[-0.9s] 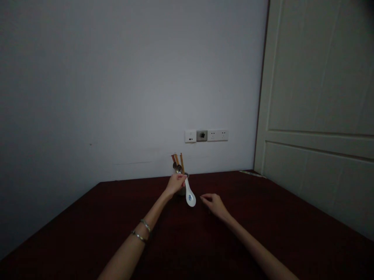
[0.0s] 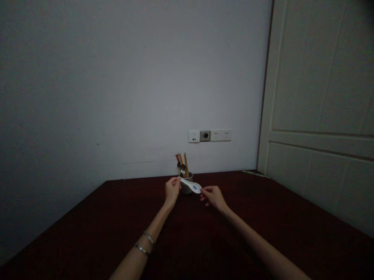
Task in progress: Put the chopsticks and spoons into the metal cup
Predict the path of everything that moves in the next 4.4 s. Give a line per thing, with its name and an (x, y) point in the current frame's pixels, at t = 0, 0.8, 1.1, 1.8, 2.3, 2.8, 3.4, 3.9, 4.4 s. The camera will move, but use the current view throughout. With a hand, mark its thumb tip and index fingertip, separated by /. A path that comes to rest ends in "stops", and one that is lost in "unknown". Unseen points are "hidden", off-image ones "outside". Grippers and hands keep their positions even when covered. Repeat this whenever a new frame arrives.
white ceramic soup spoon with blue pattern: (192, 186) (198, 182) (199, 179) (189, 167) (188, 175) stops
left hand: (181, 177)/(181, 182) (198, 192)/(198, 200) (194, 190)/(197, 200) (194, 192)/(195, 204) stops
right hand: (201, 189)/(200, 193) (198, 169)/(197, 170) (200, 167)/(199, 169) (189, 156)/(188, 157) (187, 168)/(187, 169) (187, 171)/(187, 172) (187, 171)/(187, 170) (188, 158)/(188, 158) (186, 161)/(186, 162)

